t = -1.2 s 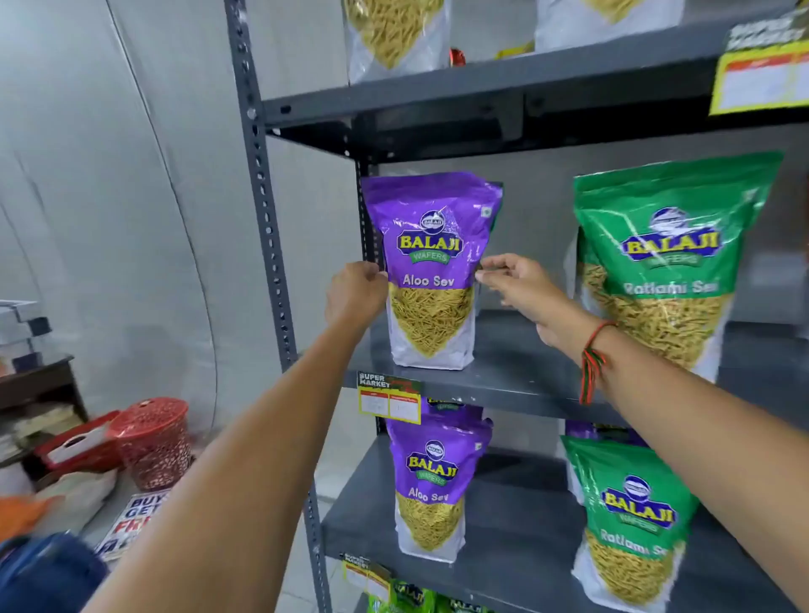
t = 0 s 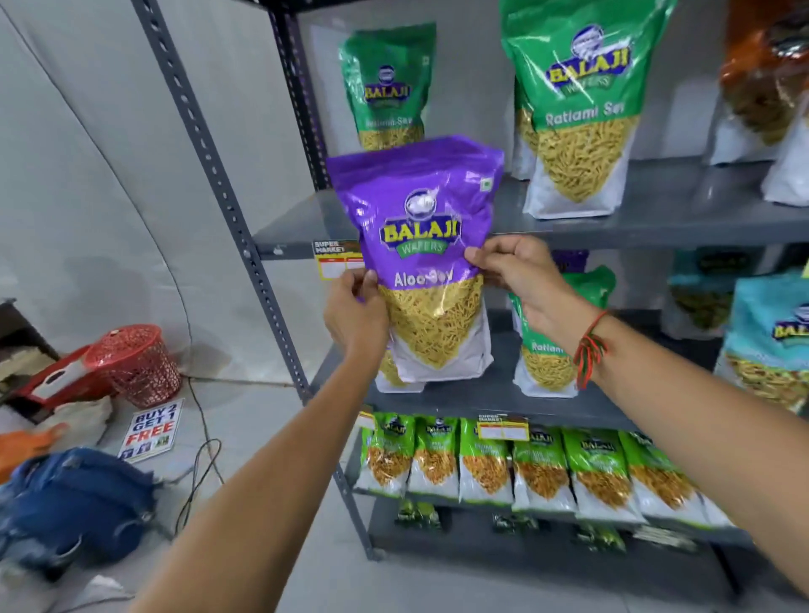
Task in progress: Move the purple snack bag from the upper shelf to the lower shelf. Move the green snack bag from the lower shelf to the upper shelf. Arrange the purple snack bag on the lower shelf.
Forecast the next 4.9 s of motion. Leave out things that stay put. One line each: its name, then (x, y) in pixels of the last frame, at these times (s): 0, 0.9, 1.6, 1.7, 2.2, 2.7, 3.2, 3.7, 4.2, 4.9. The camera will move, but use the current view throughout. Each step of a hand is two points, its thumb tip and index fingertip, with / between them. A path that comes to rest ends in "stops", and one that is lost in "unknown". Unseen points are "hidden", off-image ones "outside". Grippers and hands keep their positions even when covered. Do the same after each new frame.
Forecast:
purple Balaji Aloo Sev bag: (423, 259) (461, 342) stops
green Balaji Ratlami Sev bag: (551, 339) (551, 339) (557, 329) (557, 329) (595, 352) (515, 238) (383, 109) (382, 128) (373, 128) (366, 123)
left hand: (366, 273)/(369, 277) (422, 342)/(424, 349) (528, 335)/(521, 339) (525, 333)/(520, 335) (555, 350)/(554, 355) (458, 241)/(462, 247) (330, 110)/(333, 114) (367, 154)/(339, 147) (383, 210)/(346, 186) (385, 248)/(365, 235)
right hand: (464, 255)/(473, 258) (488, 334)/(493, 343) (594, 343)/(596, 340) (590, 341)/(586, 341) (642, 366)/(638, 367) (584, 253)/(575, 259) (437, 115)/(433, 115) (415, 149)/(428, 137) (390, 214)/(401, 174) (424, 218)/(428, 183)

